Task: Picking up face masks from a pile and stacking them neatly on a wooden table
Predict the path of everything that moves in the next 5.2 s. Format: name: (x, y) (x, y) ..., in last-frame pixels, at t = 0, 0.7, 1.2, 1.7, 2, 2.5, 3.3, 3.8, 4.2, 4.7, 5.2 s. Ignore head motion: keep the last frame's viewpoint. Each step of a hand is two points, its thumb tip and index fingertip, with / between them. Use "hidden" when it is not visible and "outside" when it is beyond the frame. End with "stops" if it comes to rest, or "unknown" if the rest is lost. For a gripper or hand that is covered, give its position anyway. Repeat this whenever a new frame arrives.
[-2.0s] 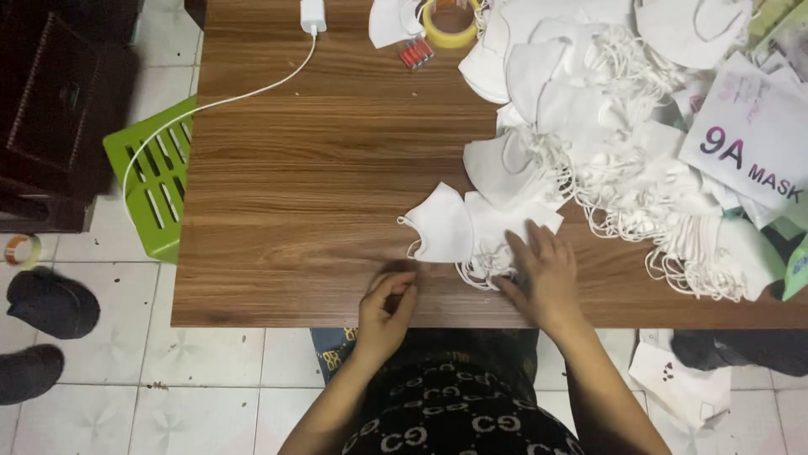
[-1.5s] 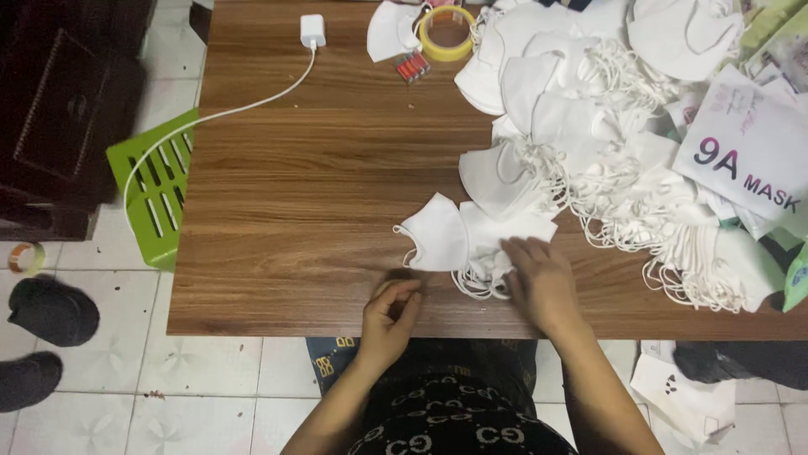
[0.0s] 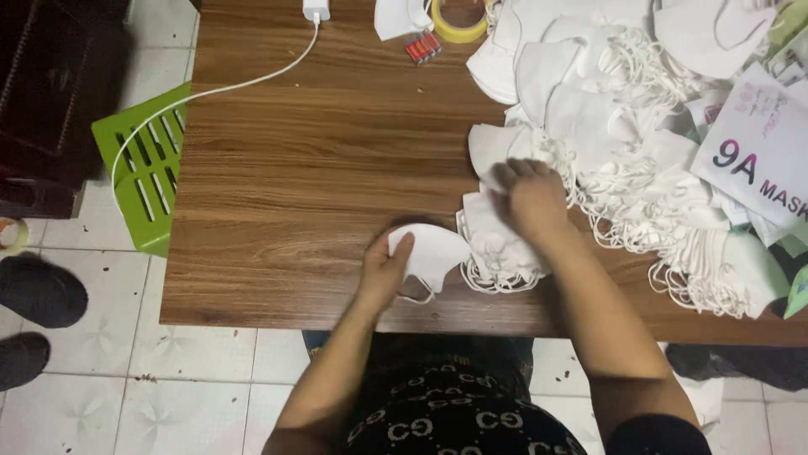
stack of white face masks: (431, 253) (403, 252) (386, 262) (389, 260) (416, 272) (436, 294) (397, 276) (390, 266) (394, 268) (429, 295) (408, 282)
white face mask: (497, 155) (488, 204) (483, 228) (490, 227) (474, 279) (439, 294) hidden hidden hidden hidden hidden
white face mask: hidden hidden hidden hidden hidden (493, 219) (483, 229) (500, 229) (498, 236) (433, 295) hidden
white face mask: hidden hidden hidden hidden hidden hidden hidden hidden hidden (511, 228) (491, 227)
left hand: (414, 236)/(416, 227) (374, 240)/(377, 232) (354, 250)/(363, 237) (364, 258)/(373, 243) (398, 262)/(408, 246) (402, 272)/(416, 258) (361, 265)/(372, 252) (359, 262)/(369, 249) (364, 262)/(374, 247) (396, 269)/(407, 254) (372, 264)/(381, 251)
right hand: (492, 198)/(495, 172) (509, 253)/(500, 218) (474, 215)/(465, 190) (496, 202)/(498, 199) (491, 249)/(489, 235) (444, 262)/(442, 255) (483, 219)/(480, 198) (508, 213)/(507, 200) (518, 215)/(513, 211) (435, 263)/(433, 252) (479, 230)/(489, 189)

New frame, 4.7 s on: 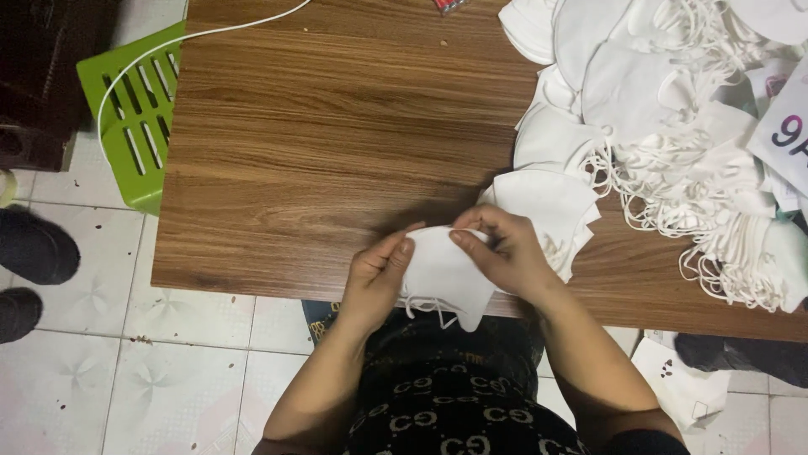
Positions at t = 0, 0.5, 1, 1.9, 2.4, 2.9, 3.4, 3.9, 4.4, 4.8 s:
stack of white face masks: (444, 272) (422, 257) (420, 250) (441, 269) (432, 259) (426, 255) (422, 252) (422, 254) (415, 250) (434, 260)
white face mask: (543, 202) (516, 201) (527, 222) (444, 267) hidden hidden hidden hidden hidden hidden
white face mask: hidden hidden hidden (536, 195) (504, 208) (507, 207) (519, 205) (523, 204) (492, 237) (439, 259)
left hand: (411, 242)/(423, 226) (384, 235)/(394, 222) (382, 232)/(393, 225) (416, 250)/(424, 233) (397, 237)/(405, 223) (392, 232)/(399, 220) (387, 230)/(392, 219) (386, 234)/(392, 221) (385, 231)/(391, 216) (401, 238)/(404, 219)
right hand: (454, 237)/(453, 225) (502, 204)/(517, 159) (535, 202)/(546, 204) (460, 233)/(456, 223) (498, 205)/(511, 161) (516, 189)/(517, 174) (542, 187)/(537, 177) (544, 178)/(549, 180) (516, 200)/(521, 199) (449, 228)/(453, 221)

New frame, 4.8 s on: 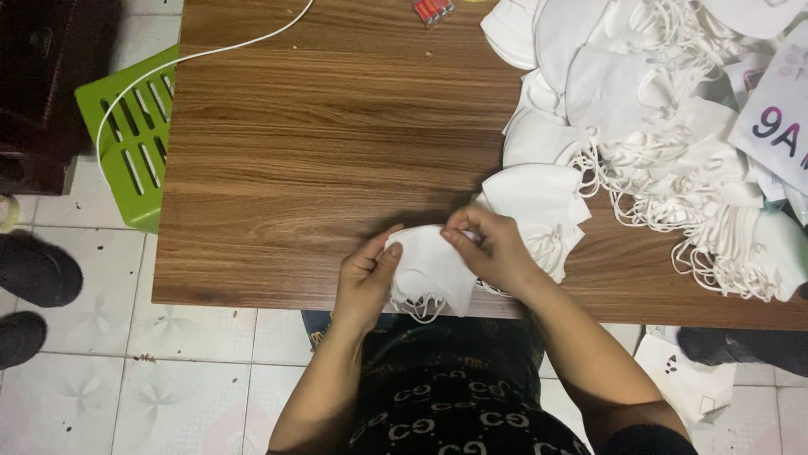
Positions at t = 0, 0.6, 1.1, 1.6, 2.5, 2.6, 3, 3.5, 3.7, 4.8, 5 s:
stack of white face masks: (432, 267) (419, 250) (429, 221) (430, 204) (428, 211) (429, 210) (417, 235) (418, 246) (419, 241) (428, 224) (424, 220)
white face mask: (533, 196) (515, 207) (435, 217) hidden hidden hidden hidden hidden hidden hidden hidden
white face mask: hidden hidden hidden hidden (520, 215) (520, 215) (508, 214) (509, 215) (508, 214) (434, 219) hidden
left hand: (398, 246)/(401, 228) (381, 234)/(383, 219) (404, 199)/(405, 184) (395, 197)/(393, 178) (394, 199)/(394, 180) (394, 198)/(392, 182) (377, 218)/(381, 207) (376, 232)/(377, 219) (379, 227)/(380, 213) (397, 211)/(400, 202) (391, 205)/(394, 211)
right hand: (445, 235)/(448, 228) (520, 181)/(521, 168) (426, 183)/(425, 176) outside (464, 12)/outside (480, 82)/(463, 52) (509, 236)/(507, 166) (510, 219)/(512, 183) (504, 218)/(504, 174) (440, 182)/(434, 171) (494, 73)/(482, 13)

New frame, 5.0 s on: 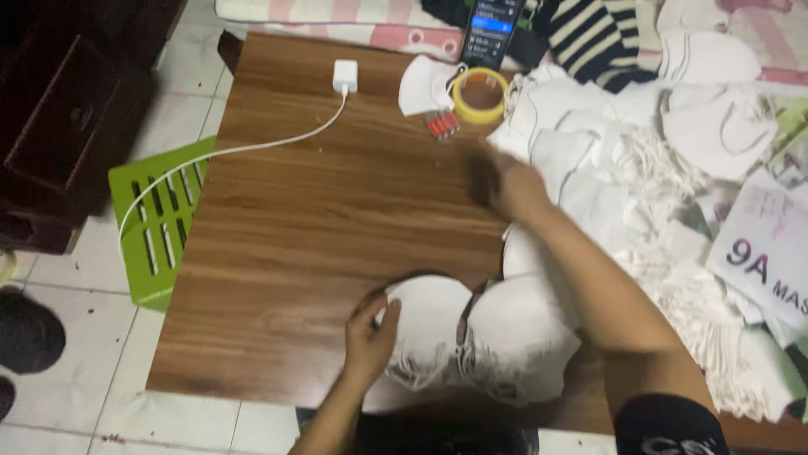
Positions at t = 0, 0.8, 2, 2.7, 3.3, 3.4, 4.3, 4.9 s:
stack of white face masks: (427, 321) (426, 311) (414, 321) (399, 333) stops
stack of white face masks: hidden hidden hidden (408, 337) (421, 369) (421, 378) (434, 376) (424, 368)
white face mask: hidden hidden (495, 321) (510, 333) (480, 394) (469, 393) hidden hidden
left hand: (395, 302)/(398, 307) (396, 304)/(402, 294) (382, 302)/(386, 297) (369, 329)/(375, 319) (400, 364)/(415, 349) (410, 367)/(426, 353) (387, 354)/(400, 344) (379, 349)/(390, 341)
right hand: (492, 186)/(483, 138) (493, 89)/(493, 29) (483, 338)/(482, 281) (517, 315)/(513, 304) (501, 360)/(489, 348) (483, 362)/(474, 349) (481, 329)/(501, 261) (504, 271)/(506, 259)

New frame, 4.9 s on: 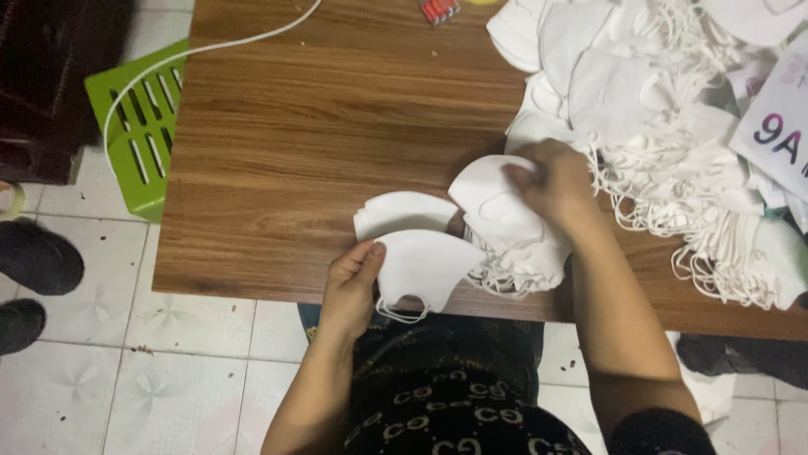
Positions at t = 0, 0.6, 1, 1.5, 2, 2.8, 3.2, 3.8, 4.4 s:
stack of white face masks: (425, 265) (443, 260) (433, 262) (429, 265) (425, 259) (447, 256) (435, 261) (409, 254) (411, 243)
white face mask: (496, 196) (446, 260) hidden hidden hidden hidden hidden hidden hidden
white face mask: hidden (518, 208) (518, 208) (503, 216) (518, 216) (450, 256) hidden hidden hidden
white face mask: hidden hidden hidden hidden hidden (532, 159) (532, 159) (534, 156) (498, 219)
left hand: (379, 248)/(391, 241) (392, 242)/(403, 234) (396, 251)/(405, 240) (382, 246)/(391, 238) (384, 242)/(394, 234) (407, 243)/(418, 232) (399, 251)/(402, 239) (367, 241)/(372, 231) (378, 238)/(382, 223)
right hand: (509, 166)/(512, 154) (474, 245)/(477, 241) (477, 243)/(483, 244) (498, 231)/(520, 168) (546, 197)/(557, 184) (453, 246)/(466, 240) (449, 265)/(462, 230) (516, 198)/(523, 175) (486, 241)/(498, 230)

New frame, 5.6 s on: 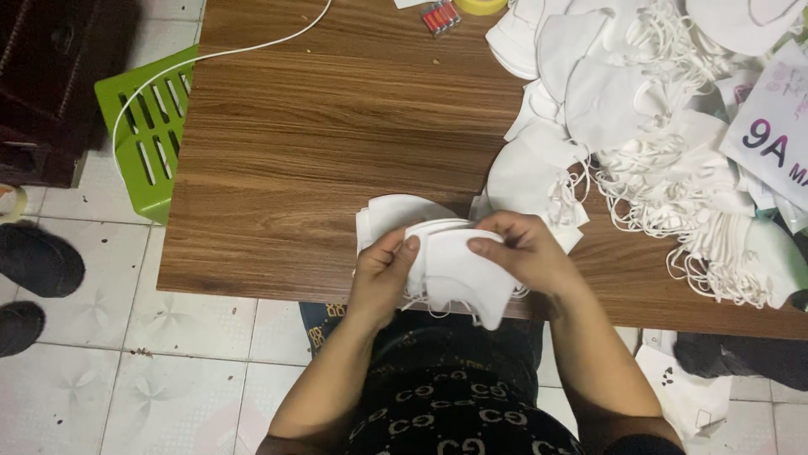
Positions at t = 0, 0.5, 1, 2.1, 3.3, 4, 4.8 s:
stack of white face masks: (448, 262) (454, 271) (435, 261) (423, 250) (449, 250) (365, 229) (452, 253)
white face mask: (524, 177) (524, 177) (517, 177) (534, 187) (455, 250) (536, 217) (462, 253)
left hand: (416, 239)/(423, 225) (426, 253)/(429, 232) (404, 247)/(407, 227) (396, 239)/(397, 221) (427, 239)/(422, 215) (321, 222)/(325, 212) (414, 231)/(416, 214)
right hand: (471, 248)/(471, 237) (458, 247)/(460, 237) (500, 185)/(499, 168) (553, 164)/(550, 158) (475, 220)/(475, 210) (552, 210)/(567, 193) (484, 238)/(486, 218)

